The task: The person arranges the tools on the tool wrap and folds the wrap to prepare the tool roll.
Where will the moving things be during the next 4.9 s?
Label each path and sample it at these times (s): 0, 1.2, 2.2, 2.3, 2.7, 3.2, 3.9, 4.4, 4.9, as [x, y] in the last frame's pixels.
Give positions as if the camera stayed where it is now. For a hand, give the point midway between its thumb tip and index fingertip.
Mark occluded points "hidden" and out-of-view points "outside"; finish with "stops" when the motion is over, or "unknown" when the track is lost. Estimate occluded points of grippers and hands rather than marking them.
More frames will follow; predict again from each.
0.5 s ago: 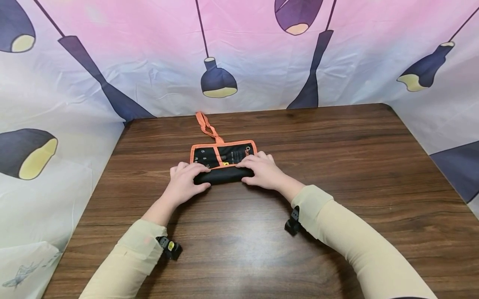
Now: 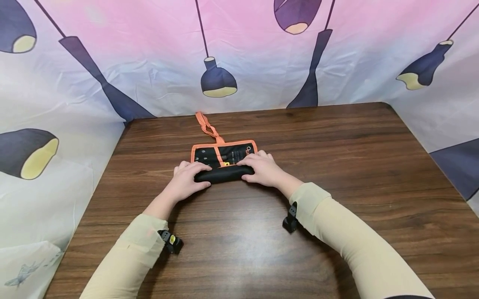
left hand: [204, 177] [196, 176] [196, 167] [197, 166] [203, 167] [204, 167] [203, 161] [203, 157] [204, 155]
right hand: [233, 171] [243, 171] [236, 165] [236, 165] [236, 162] [237, 160] [237, 157] stops

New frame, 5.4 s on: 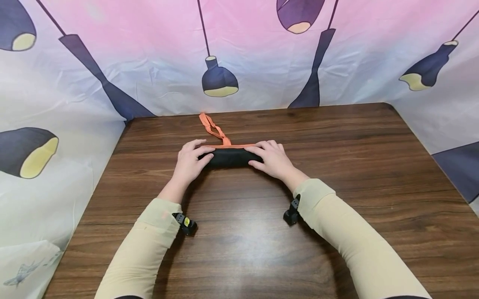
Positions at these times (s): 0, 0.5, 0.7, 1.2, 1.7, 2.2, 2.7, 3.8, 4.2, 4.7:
left hand: [206, 153] [207, 152] [207, 152] [208, 158] [204, 156] [207, 158] [204, 155] [198, 157] [198, 152] [196, 150]
right hand: [241, 156] [242, 154] [242, 153] [243, 153] [245, 152] [248, 153] [251, 154] [256, 151] [256, 147] [255, 147]

